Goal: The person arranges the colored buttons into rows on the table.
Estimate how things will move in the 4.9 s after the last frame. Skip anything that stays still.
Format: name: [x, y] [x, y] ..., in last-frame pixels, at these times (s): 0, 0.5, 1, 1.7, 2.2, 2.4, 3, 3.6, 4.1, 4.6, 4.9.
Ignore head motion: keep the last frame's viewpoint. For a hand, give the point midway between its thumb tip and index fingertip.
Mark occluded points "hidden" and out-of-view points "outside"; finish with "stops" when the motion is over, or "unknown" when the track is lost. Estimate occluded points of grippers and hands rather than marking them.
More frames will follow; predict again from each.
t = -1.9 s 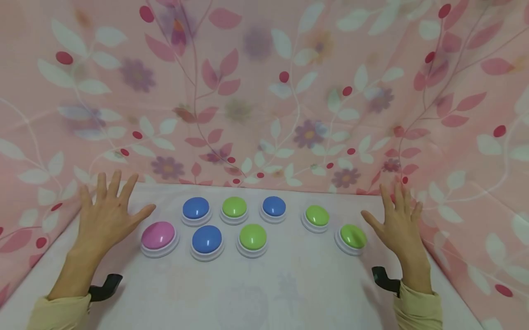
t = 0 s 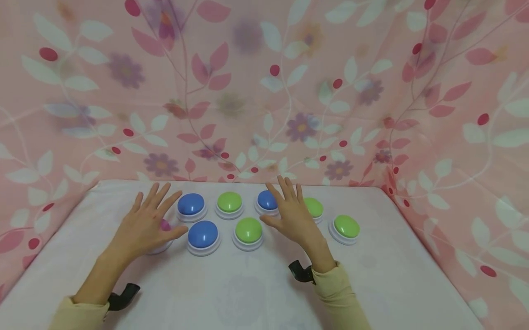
left hand: [180, 212] [186, 222] [191, 229] [197, 239] [197, 239] [197, 239] [197, 239] [195, 242] [196, 242] [198, 240] [207, 235]
right hand: [263, 201] [238, 209] [217, 219] [207, 236] stops

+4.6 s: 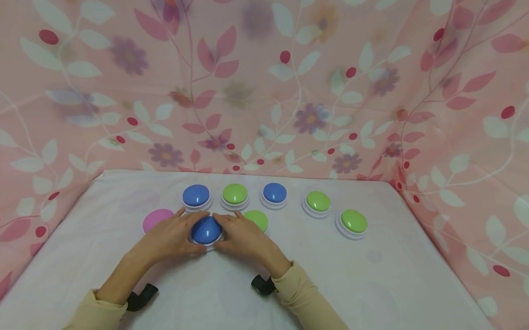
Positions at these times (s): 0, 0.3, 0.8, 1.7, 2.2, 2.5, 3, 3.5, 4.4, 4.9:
green button with white base: [256, 222] [256, 222] [256, 222] [256, 226] [255, 226] [251, 228] [245, 233] stops
left hand: [204, 234] [212, 229] [230, 225] [255, 228] [255, 229] [251, 230] [244, 236] [243, 237] [245, 237] [241, 218]
right hand: [211, 231] [224, 222] [247, 216] [261, 227] [259, 228] [255, 230] [250, 233] [249, 235] [249, 235] [247, 219]

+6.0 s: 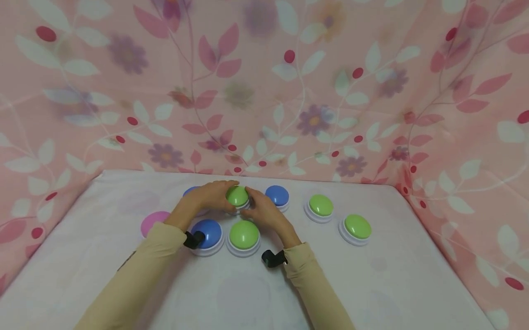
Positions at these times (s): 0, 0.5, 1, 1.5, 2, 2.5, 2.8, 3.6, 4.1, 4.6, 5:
green button with white base: [237, 197] [238, 198] [237, 197] [237, 195] [243, 193] [254, 195] [264, 199] [285, 218] [285, 231] [284, 239] [283, 239]
left hand: [235, 198] [234, 198] [232, 198] [235, 195] [240, 192] [250, 196] [260, 202] [279, 226] [281, 240] [279, 247] [279, 246]
right hand: [241, 200] [240, 199] [239, 198] [240, 194] [246, 191] [259, 194] [270, 198] [291, 218] [291, 231] [288, 240] [288, 240]

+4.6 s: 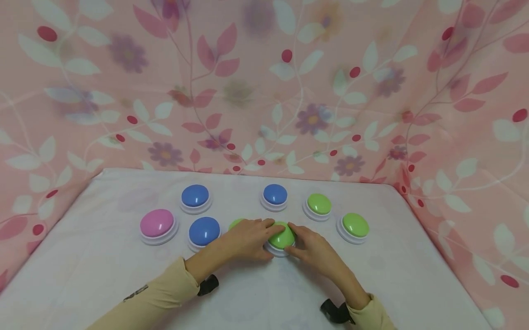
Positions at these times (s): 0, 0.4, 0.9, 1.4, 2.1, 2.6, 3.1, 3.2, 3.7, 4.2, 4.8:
left hand: [277, 245] [276, 244] [274, 243] [251, 226] [194, 213] [166, 220] [152, 224] [152, 225] [153, 230] [152, 229] [151, 222]
right hand: [286, 238] [286, 238] [288, 234] [276, 219] [232, 206] [200, 208] [167, 217] [163, 218] [162, 224] [162, 223] [161, 217]

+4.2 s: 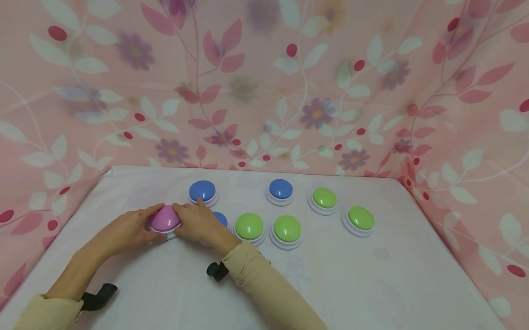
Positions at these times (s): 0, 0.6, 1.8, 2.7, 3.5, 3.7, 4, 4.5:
pink button with white base: [165, 220] [165, 213] [230, 193] [280, 194] [318, 214] [324, 220] [328, 229] [327, 233]
left hand: [162, 224] [160, 217] [223, 195] [275, 198] [311, 219] [317, 224] [321, 232] [320, 235]
right hand: [171, 218] [170, 212] [232, 193] [283, 196] [320, 215] [326, 220] [330, 229] [328, 232]

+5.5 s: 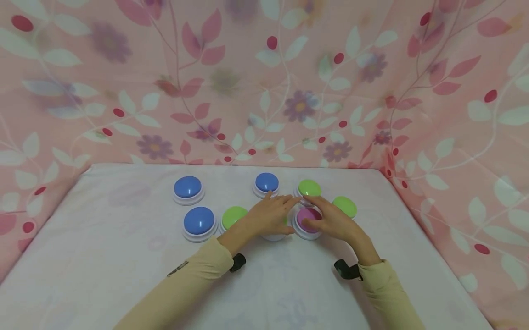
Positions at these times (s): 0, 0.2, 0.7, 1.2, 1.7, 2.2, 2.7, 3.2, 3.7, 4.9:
left hand: [296, 216] [288, 211] [265, 199] [238, 191] [216, 187] [200, 184] [188, 185] [186, 191] [185, 190] [189, 181]
right hand: [302, 209] [296, 204] [276, 192] [259, 184] [240, 181] [221, 174] [210, 173] [198, 189] [199, 193] [198, 180]

